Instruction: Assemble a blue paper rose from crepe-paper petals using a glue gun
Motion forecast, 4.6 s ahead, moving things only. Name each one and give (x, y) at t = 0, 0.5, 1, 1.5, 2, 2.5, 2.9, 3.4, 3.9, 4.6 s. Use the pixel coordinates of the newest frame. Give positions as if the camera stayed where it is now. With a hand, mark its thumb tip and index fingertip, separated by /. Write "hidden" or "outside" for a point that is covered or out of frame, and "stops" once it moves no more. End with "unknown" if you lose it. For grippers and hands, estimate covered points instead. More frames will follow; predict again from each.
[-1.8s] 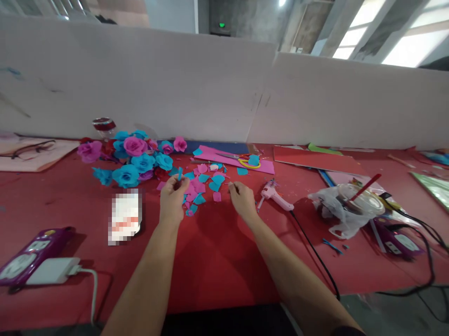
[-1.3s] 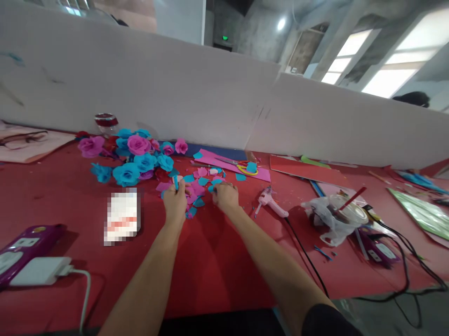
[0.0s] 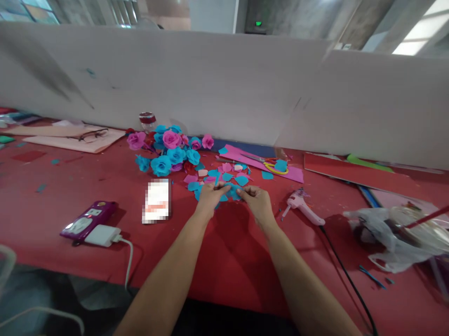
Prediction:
pink glue gun: (302, 205) (302, 205) (302, 205) (299, 204) (283, 223) (266, 221) (265, 220) (269, 217) (269, 214) (275, 217)
thin stem with rolled blue bud: (217, 180) (217, 180) (224, 184) (234, 193) stops
blue crepe-paper petal: (234, 192) (229, 191) (237, 198) (239, 210) stops
left hand: (231, 186)/(229, 188) (231, 188)/(227, 188) (237, 195)/(233, 195) (238, 207)/(235, 206) (236, 208)/(233, 207) stops
right hand: (237, 189)/(238, 194) (243, 185)/(240, 184) (287, 199)/(286, 192) (303, 215)/(305, 202) (274, 230)/(270, 233) (258, 227)/(252, 222) (256, 227)/(253, 223) (260, 222)/(256, 218) (261, 219)/(257, 218) (277, 220)/(281, 216)

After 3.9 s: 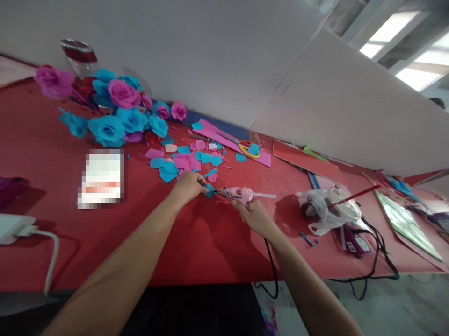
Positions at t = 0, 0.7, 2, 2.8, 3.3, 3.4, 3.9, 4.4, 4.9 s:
pink glue gun: (241, 195) (246, 198) (271, 187) stops
thin stem with rolled blue bud: (210, 174) (209, 173) (198, 142) (218, 160) (219, 161) (219, 161) (219, 163) stops
blue crepe-paper petal: (209, 190) (209, 191) (272, 61) (232, 162) stops
left hand: (207, 192)/(207, 189) (207, 191)/(205, 189) (199, 152)/(202, 163) (219, 168)/(220, 178) (221, 170)/(221, 179) (221, 170)/(220, 179) (219, 171)/(219, 180) (216, 175)/(217, 181) (220, 174)/(223, 172)
right hand: (233, 200)/(229, 199) (247, 200)/(251, 197) (288, 64)/(274, 78) (240, 161)/(237, 163) (239, 162)/(236, 166) (239, 162)/(235, 166) (238, 162)/(235, 167) (227, 167)/(230, 164) (228, 167)/(231, 165)

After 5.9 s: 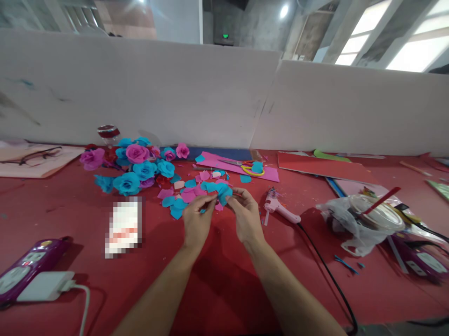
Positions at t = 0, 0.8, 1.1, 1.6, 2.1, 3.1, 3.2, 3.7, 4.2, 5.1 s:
thin stem with rolled blue bud: (220, 194) (223, 198) (221, 197) (220, 197) (221, 197) (214, 194) (213, 193) (209, 194) (210, 196) (206, 196)
blue crepe-paper petal: (224, 193) (226, 196) (223, 195) (222, 195) (222, 194) (213, 191) (211, 191) (207, 191) (209, 195) (206, 196)
left hand: (216, 200)/(218, 197) (221, 202)/(217, 200) (221, 200)/(215, 198) (220, 200)/(217, 191) (218, 201)/(212, 193) (216, 200)/(213, 196) (216, 200)/(214, 196) (215, 202)/(214, 196) (214, 202)/(208, 189) (214, 207)/(210, 189)
right hand: (227, 196)/(231, 192) (225, 199)/(229, 193) (227, 196)/(226, 196) (225, 198)/(223, 201) (226, 197)/(223, 201) (217, 206)/(215, 198) (217, 206)/(215, 198) (218, 206)/(216, 204) (215, 207)/(218, 200) (213, 208)/(218, 203)

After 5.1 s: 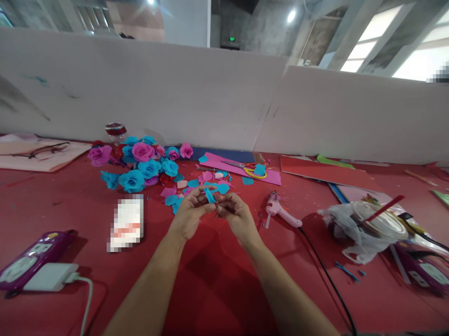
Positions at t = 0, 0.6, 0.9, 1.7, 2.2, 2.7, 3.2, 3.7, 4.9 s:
thin stem with rolled blue bud: (210, 196) (211, 196) (212, 197) (210, 201) (218, 191) (212, 195) (217, 206) (219, 195) (211, 191)
blue crepe-paper petal: (210, 196) (211, 196) (212, 197) (210, 201) (218, 189) (212, 194) (217, 206) (219, 195) (211, 190)
left hand: (218, 207)/(213, 189) (215, 204)/(207, 189) (215, 204)/(211, 191) (219, 210)/(212, 195) (207, 191)/(213, 191) (218, 203)/(219, 207) (219, 204)/(225, 205) (220, 203)/(222, 196) (218, 200)/(218, 201)
right hand: (216, 208)/(221, 204) (215, 209)/(218, 207) (215, 208)/(216, 211) (214, 210)/(212, 210) (217, 205)/(216, 207) (214, 209)/(213, 212) (216, 207)/(212, 203) (218, 204)/(216, 201) (217, 204)/(212, 204)

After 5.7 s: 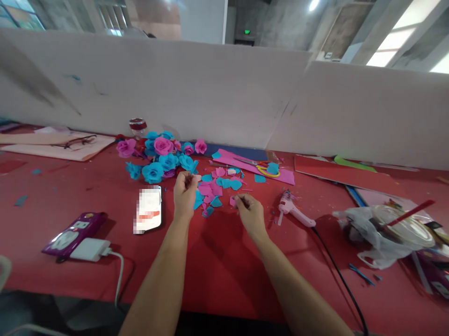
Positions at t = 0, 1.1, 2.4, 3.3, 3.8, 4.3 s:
thin stem with rolled blue bud: (194, 169) (172, 178) (203, 182) (201, 183) (205, 184) (210, 183)
blue crepe-paper petal: (194, 168) (171, 177) (203, 181) (201, 182) (205, 183) (211, 182)
left hand: (197, 177)/(196, 178) (182, 179)/(186, 178) (220, 192)/(218, 190) (212, 192)/(210, 189) (215, 195)/(213, 192) (218, 196)/(216, 187)
right hand: (236, 198)/(232, 201) (209, 190)/(207, 192) (225, 193)/(225, 192) (240, 195)/(237, 192) (237, 186)/(232, 181) (234, 185)/(233, 183)

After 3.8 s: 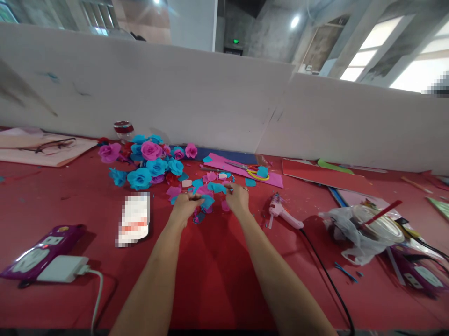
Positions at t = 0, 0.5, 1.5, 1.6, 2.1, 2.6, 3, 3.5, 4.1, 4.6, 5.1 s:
pink glue gun: (282, 212) (282, 212) (282, 212) (282, 212) (282, 212) (282, 212) (282, 212) (282, 212) (282, 212) (278, 208) (272, 222)
thin stem with rolled blue bud: (196, 189) (201, 188) (207, 186) (209, 182) (224, 191) (222, 193) (221, 193) (219, 192) (206, 196) (218, 200) (217, 197)
blue crepe-paper petal: (196, 189) (201, 187) (208, 185) (210, 181) (224, 190) (222, 192) (221, 192) (219, 191) (206, 195) (219, 199) (218, 196)
blue crepe-paper petal: (226, 189) (221, 190) (228, 194) (230, 193) (234, 191) (232, 191) (229, 190) (226, 190) (223, 199) (232, 218) (226, 217)
left hand: (207, 201)/(204, 198) (209, 202)/(207, 192) (218, 193)/(215, 193) (214, 190)/(215, 193) (226, 198)/(227, 200) (225, 199)/(224, 196) (223, 199)/(222, 196) (222, 199)/(221, 197) (223, 196)/(219, 199) (230, 214)/(227, 215) (224, 215)/(223, 216)
right hand: (229, 191)/(223, 186) (225, 190)/(224, 188) (227, 194)/(227, 196) (232, 192)/(231, 194) (234, 190)/(233, 191) (235, 190)/(232, 191) (229, 194)/(226, 190) (224, 199)/(223, 192) (223, 204)/(221, 192) (288, 222)/(283, 212) (268, 230)/(260, 224)

